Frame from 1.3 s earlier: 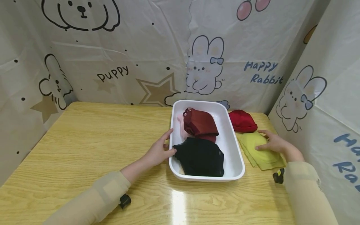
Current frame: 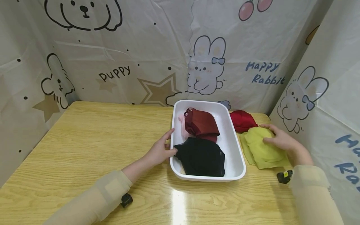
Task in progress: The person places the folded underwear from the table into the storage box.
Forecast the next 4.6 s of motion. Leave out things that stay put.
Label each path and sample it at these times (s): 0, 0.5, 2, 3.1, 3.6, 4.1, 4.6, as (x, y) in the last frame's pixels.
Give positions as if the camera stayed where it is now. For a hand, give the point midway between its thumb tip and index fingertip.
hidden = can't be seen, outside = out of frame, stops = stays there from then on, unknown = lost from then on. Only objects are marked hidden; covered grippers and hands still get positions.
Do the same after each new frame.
yellow folded bra: (264, 148) (265, 146) (267, 129) (256, 118) (239, 122) (226, 133) (216, 144)
right hand: (258, 132) (257, 132) (259, 116) (256, 106) (244, 110) (230, 119) (217, 129)

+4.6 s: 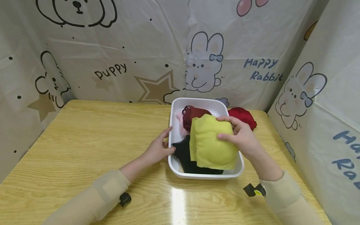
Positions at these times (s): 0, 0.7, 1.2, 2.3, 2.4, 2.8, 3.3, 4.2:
yellow folded bra: (214, 142) (203, 151) (201, 152) stops
right hand: (215, 127) (201, 136) (200, 137) (198, 142) (198, 142) (200, 141) (205, 138) (221, 119)

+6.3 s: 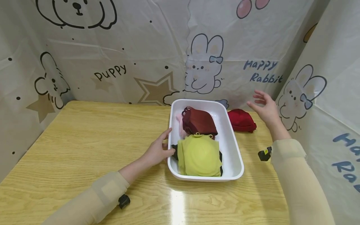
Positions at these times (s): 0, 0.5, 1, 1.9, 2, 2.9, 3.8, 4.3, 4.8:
bright red folded bra: (241, 121) (241, 121) (241, 121) (241, 121) (241, 121) (241, 122) (243, 119) (246, 116) (248, 113)
right hand: (249, 96) (247, 102) (246, 109) (245, 114) (245, 114) (244, 116) (246, 114) (249, 111) (253, 107)

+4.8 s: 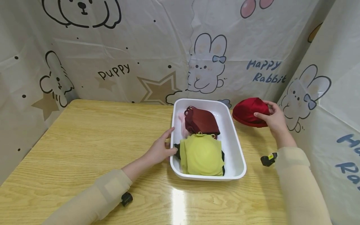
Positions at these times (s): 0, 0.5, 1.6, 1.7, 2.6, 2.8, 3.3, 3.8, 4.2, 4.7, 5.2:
bright red folded bra: (251, 112) (254, 110) (250, 98) (249, 98) (229, 100) (225, 102) (214, 106) (207, 113) (204, 116) (203, 118) (201, 119)
right hand: (255, 107) (260, 103) (257, 93) (256, 92) (236, 94) (231, 96) (220, 101) (212, 107) (209, 110) (207, 112) (205, 114)

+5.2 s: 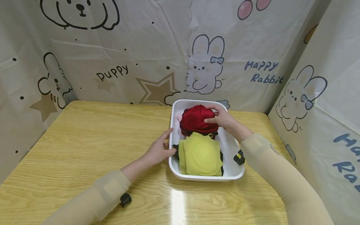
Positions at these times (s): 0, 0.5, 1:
right hand: (204, 114) (206, 113) (209, 110)

